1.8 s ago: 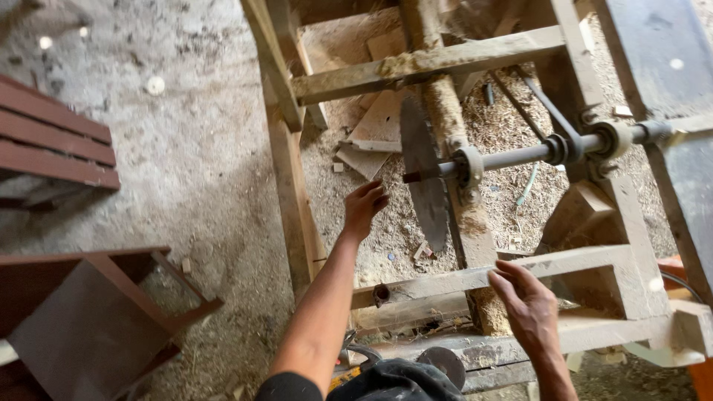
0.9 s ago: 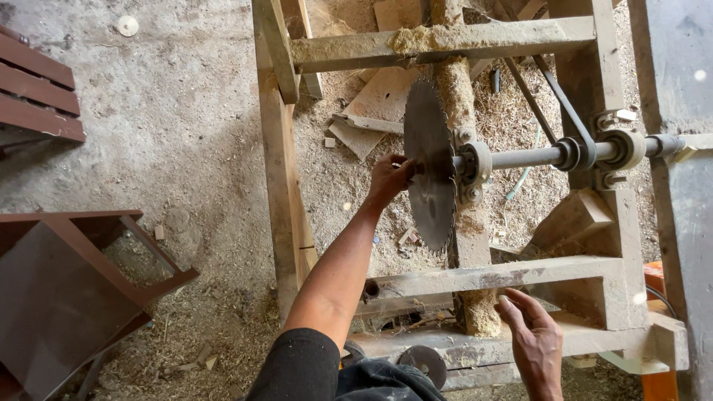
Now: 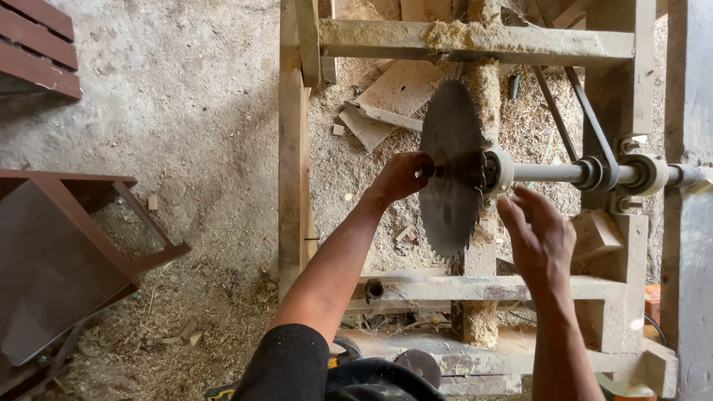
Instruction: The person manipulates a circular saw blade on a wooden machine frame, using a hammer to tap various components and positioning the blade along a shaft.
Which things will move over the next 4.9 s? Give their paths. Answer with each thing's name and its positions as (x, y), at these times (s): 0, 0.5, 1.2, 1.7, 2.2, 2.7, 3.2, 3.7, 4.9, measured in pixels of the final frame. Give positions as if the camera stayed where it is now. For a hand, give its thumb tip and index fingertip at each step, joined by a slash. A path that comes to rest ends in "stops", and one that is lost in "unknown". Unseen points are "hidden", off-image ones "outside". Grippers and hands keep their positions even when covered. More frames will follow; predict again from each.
left hand: (427, 174)/(433, 170) (432, 172)/(432, 172) (430, 171)/(436, 155) (427, 171)/(435, 163) stops
right hand: (507, 203)/(520, 189) (460, 161)/(472, 165) (469, 154)/(484, 161) (475, 164)/(488, 171) (463, 151)/(474, 160) (463, 158)/(472, 164) (467, 165)/(480, 171) (472, 170)/(483, 176) (478, 171)/(488, 177)

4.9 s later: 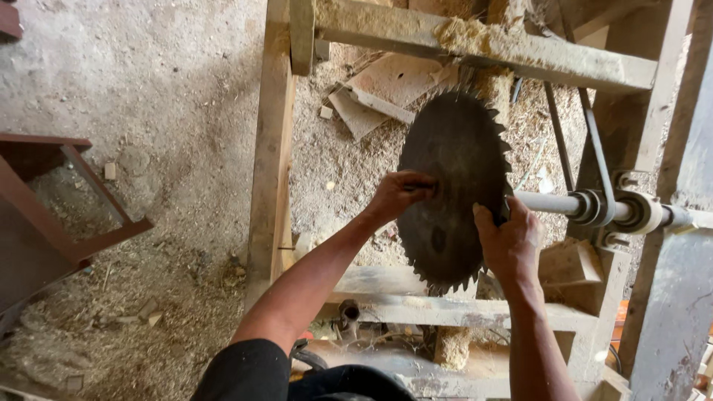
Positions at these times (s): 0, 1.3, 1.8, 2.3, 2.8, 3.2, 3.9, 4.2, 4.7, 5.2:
circular saw blade: (452, 190) (447, 189) (449, 191) (450, 195) (460, 189) (488, 187) (457, 207) stops
claw hammer with yellow and black handle: hidden hidden hidden hidden hidden hidden (273, 352) (268, 377) (270, 353) (337, 313)
left hand: (426, 199)/(430, 186) (427, 183)/(423, 193) (428, 186)/(424, 196) (427, 190)/(425, 178) (418, 200)/(430, 192) (460, 200)/(462, 178) (240, 397)/(214, 347) outside/(214, 394) (222, 377)/(202, 373) (301, 370)/(298, 352)
right hand: (479, 210)/(488, 216) (473, 212)/(483, 204) (472, 206)/(484, 208) (474, 210)/(485, 205) (454, 213)/(455, 216) (462, 218)/(468, 215) (451, 398)/(453, 383) (381, 396)/(384, 380) outside (315, 350)/(331, 293)

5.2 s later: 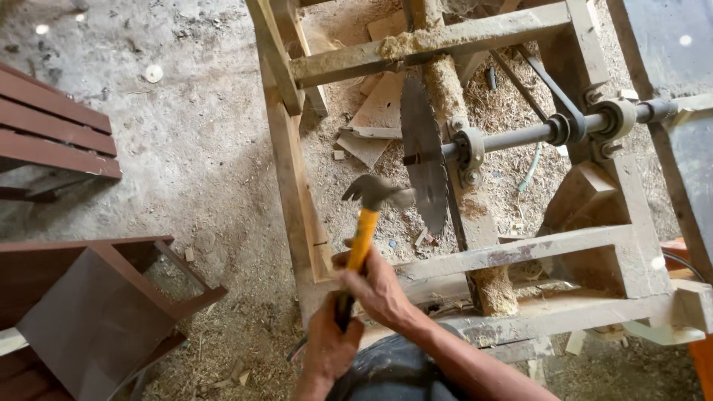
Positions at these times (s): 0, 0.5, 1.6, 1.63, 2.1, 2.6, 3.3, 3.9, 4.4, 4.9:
circular saw blade: (423, 156) (423, 156) (423, 156) (423, 156) (425, 149) (412, 154) (412, 154) (405, 159) (399, 157) (397, 155)
claw hammer with yellow and black handle: (359, 251) (407, 242) (400, 234) (399, 235) (396, 223) (489, 325) (517, 298) stops
left hand: (347, 311)/(343, 303) (417, 153)/(396, 126) (395, 162)/(385, 143) (405, 157)/(392, 138) (466, 189)/(435, 150) (370, 235)/(359, 210) (371, 231)/(363, 217) (341, 258)/(339, 248) (360, 225)/(358, 216) (383, 180)/(380, 166)
right hand: (345, 271)/(352, 241) (393, 220)/(387, 218) (394, 209)/(395, 194) (393, 209)/(395, 195) (391, 216)/(398, 196) (481, 340)/(483, 333) (513, 257)/(528, 244) (430, 146)/(439, 151) (424, 145)/(438, 150) (422, 136)/(434, 140)

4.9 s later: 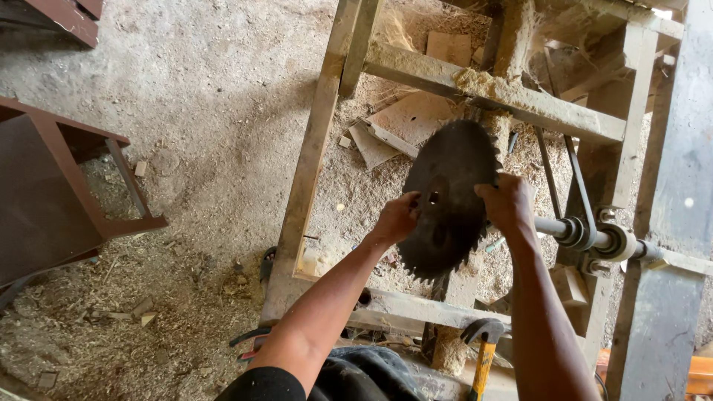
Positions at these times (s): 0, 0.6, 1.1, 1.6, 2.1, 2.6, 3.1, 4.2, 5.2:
circular saw blade: (448, 199) (449, 203) (640, 165) (601, 206) (605, 201) stops
claw hammer with yellow and black handle: (483, 365) (483, 365) (483, 365) (483, 365) (491, 382) (461, 328) (424, 275) (434, 288) (440, 283)
left hand: (415, 209)/(417, 193) (336, 243)/(342, 226) (350, 266)/(355, 254) (429, 216)/(432, 201) (448, 201)/(440, 208) (448, 203)/(448, 205) (442, 202)/(443, 206) (425, 190)/(440, 202) (417, 189)/(431, 204)
right hand: (479, 191)/(488, 202) (521, 224)/(520, 230) (657, 233)/(653, 230) (591, 272)/(580, 281) (468, 370)/(482, 370) (437, 314)/(438, 310) (409, 251)/(410, 255) (425, 265)/(423, 255) (433, 258)/(427, 257)

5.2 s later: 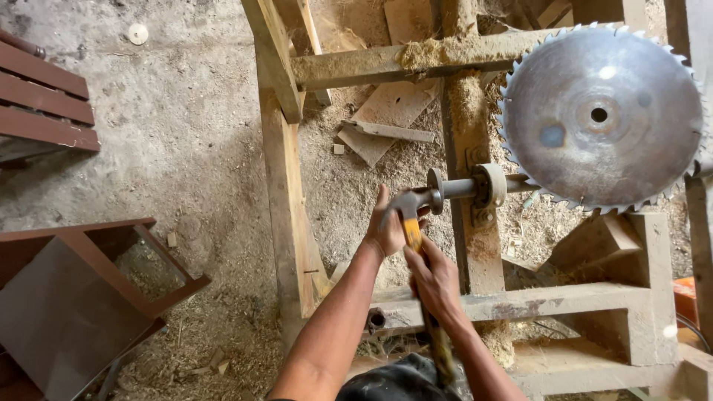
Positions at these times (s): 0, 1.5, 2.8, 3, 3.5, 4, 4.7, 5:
circular saw blade: (599, 117) (599, 117) (599, 117) (599, 117) (599, 117) (598, 99) (524, 144) (428, 182)
claw hammer with yellow and black handle: (423, 276) (601, 338) (614, 396) (514, 356) stops
left hand: (380, 183)/(407, 189) (427, 180)/(419, 180) (358, 239)/(351, 209) (302, 310)/(277, 284) (271, 341)/(249, 319) (272, 351)/(265, 334) (353, 266)/(349, 242) (404, 254)/(395, 230)
right hand: (411, 252)/(410, 249) (575, 327)/(590, 318) (583, 322)/(602, 324) (643, 320)/(648, 315) (666, 202)/(641, 197) (634, 176)/(628, 171) (662, 202)/(654, 184) (479, 203)/(475, 202)

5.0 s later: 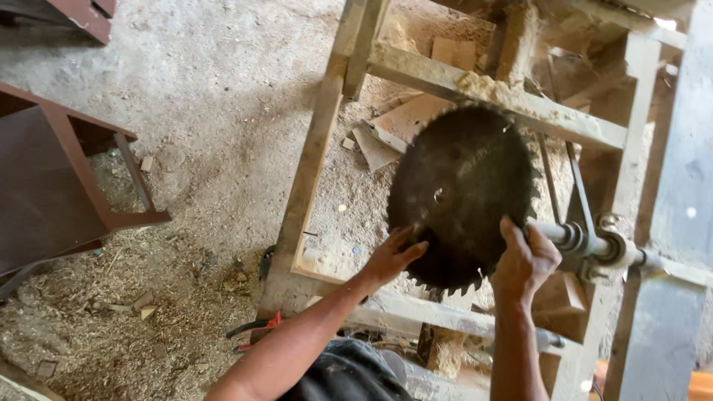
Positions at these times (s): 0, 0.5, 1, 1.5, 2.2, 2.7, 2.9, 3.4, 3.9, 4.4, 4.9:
left hand: (423, 248)/(410, 229) (436, 237)/(422, 223) (439, 238)/(430, 224) (445, 241)/(436, 226) (453, 229)/(444, 209) (450, 228)/(442, 209) (447, 211)/(439, 198) (454, 207)/(444, 200) (452, 215)/(444, 207) (449, 214)/(444, 205) (435, 210)/(432, 194)
right hand: (514, 225)/(510, 223) (483, 216)/(477, 221) (480, 215)/(475, 213) (486, 217)/(484, 213) (482, 216)/(480, 211) (482, 213)/(494, 201) (480, 203)/(490, 208) (494, 192)/(504, 211) (489, 202)/(495, 210) (481, 205)/(488, 205) (482, 207)/(490, 205)

